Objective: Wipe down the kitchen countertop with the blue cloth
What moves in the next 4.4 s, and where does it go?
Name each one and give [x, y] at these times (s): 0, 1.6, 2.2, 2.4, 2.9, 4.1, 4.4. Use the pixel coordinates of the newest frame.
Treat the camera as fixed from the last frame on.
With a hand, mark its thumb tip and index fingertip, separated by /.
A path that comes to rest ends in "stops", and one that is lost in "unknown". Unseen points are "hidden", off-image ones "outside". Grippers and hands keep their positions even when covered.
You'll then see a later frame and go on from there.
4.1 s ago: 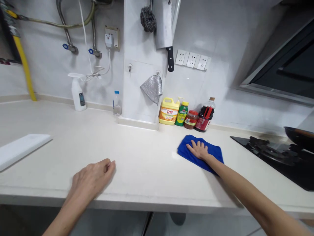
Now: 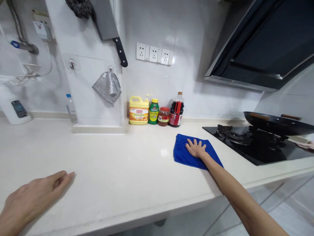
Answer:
blue cloth: [196, 152] [191, 180] [206, 156] [186, 145] [140, 139] [144, 177] [117, 158]
right hand: [186, 144]/[188, 139] [186, 188]/[175, 172] [194, 147]/[196, 143] [177, 137]/[182, 135] [130, 135]/[132, 130] [130, 171]/[126, 160] [102, 153]/[107, 144]

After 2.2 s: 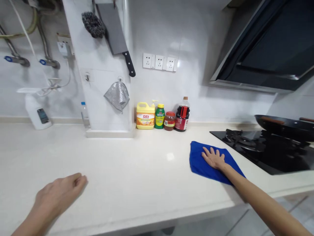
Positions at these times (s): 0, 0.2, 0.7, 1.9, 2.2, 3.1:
blue cloth: [214, 163] [192, 150] [147, 143] [152, 182] [125, 162] [77, 200]
left hand: [84, 177]/[79, 189] [83, 179]/[78, 192] [81, 182]/[72, 197] [81, 185]/[83, 191] [84, 183]/[87, 189] [76, 193]/[65, 213]
right hand: [202, 153]/[204, 148] [183, 142]/[188, 140] [138, 139]/[139, 134] [138, 176]/[134, 165] [112, 157]/[116, 149] [58, 221]/[49, 198]

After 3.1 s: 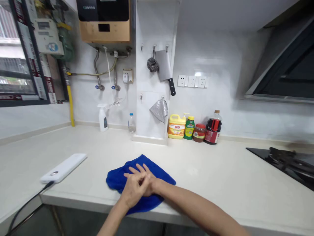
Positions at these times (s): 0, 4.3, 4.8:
blue cloth: [140, 182] [241, 150] [238, 149]
right hand: [132, 193]/[125, 176] [230, 145]/[229, 141] [228, 143]/[228, 141]

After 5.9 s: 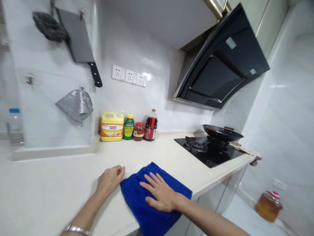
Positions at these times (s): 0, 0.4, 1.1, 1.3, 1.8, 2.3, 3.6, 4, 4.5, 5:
blue cloth: [155, 197] [185, 194] [184, 167] [169, 159] [135, 156] [115, 171] [149, 187] [148, 187] [148, 187] [145, 187]
left hand: [123, 167]/[120, 177] [81, 177]/[79, 185] [67, 183]/[58, 196] [67, 184]/[58, 197] [65, 185]/[56, 198] [65, 183]/[59, 196] [66, 181]/[60, 194] [66, 182]/[60, 194] [64, 183]/[58, 195] [67, 181]/[62, 190]
right hand: [146, 202]/[141, 183] [184, 196]/[178, 183] [176, 158]/[178, 154] [162, 152]/[165, 149] [126, 150]/[129, 146] [102, 164]/[107, 156] [151, 168]/[148, 168] [132, 166]/[129, 163] [131, 161]/[128, 160] [135, 163]/[131, 157]

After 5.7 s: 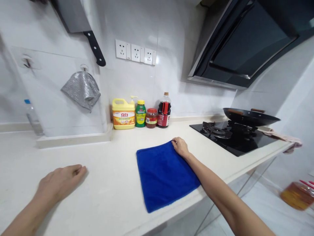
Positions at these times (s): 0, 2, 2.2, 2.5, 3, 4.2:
blue cloth: [166, 174] [213, 161] [197, 163] [161, 159] [123, 181] [138, 178]
right hand: [173, 141]/[171, 141] [203, 156]/[200, 148] [186, 156]/[186, 148] [151, 154]/[155, 145] [109, 176]/[117, 160] [130, 187]/[124, 170]

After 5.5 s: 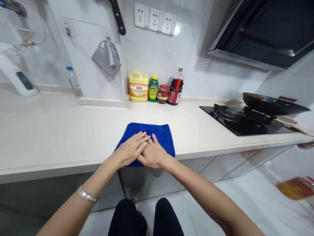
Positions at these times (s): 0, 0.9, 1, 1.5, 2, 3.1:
blue cloth: [146, 144] [167, 143] [172, 143] [198, 142] [197, 143] [88, 164]
left hand: [144, 141]/[147, 133] [165, 159]/[168, 137] [170, 158]/[172, 139] [198, 153]/[197, 137] [195, 157]/[195, 140] [83, 180]/[84, 157]
right hand: [133, 156]/[134, 140] [164, 160]/[166, 144] [171, 160]/[171, 145] [203, 153]/[196, 144] [206, 153]/[201, 142] [109, 170]/[97, 158]

